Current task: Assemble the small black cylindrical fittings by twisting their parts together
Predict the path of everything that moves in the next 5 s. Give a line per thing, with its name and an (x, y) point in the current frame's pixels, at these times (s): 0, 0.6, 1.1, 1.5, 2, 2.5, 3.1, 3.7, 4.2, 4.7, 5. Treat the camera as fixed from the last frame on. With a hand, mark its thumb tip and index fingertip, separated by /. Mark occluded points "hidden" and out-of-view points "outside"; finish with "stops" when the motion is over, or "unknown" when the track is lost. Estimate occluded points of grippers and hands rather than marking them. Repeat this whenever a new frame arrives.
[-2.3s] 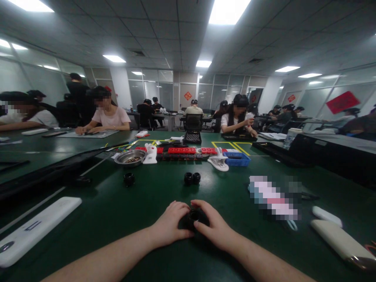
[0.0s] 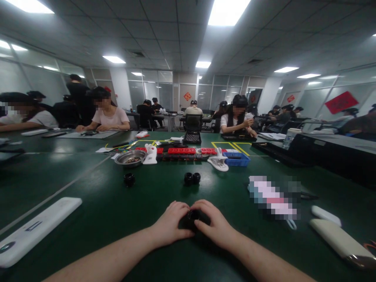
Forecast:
right hand: (198, 223)/(192, 212) (198, 222)/(191, 207) (199, 223)/(191, 207) (198, 224)/(191, 210) (198, 223)/(191, 211) (199, 225)/(191, 209) (197, 224)/(192, 205) (195, 224)/(194, 209) (195, 224)/(195, 207) (196, 223)/(195, 206) (198, 224)/(190, 209)

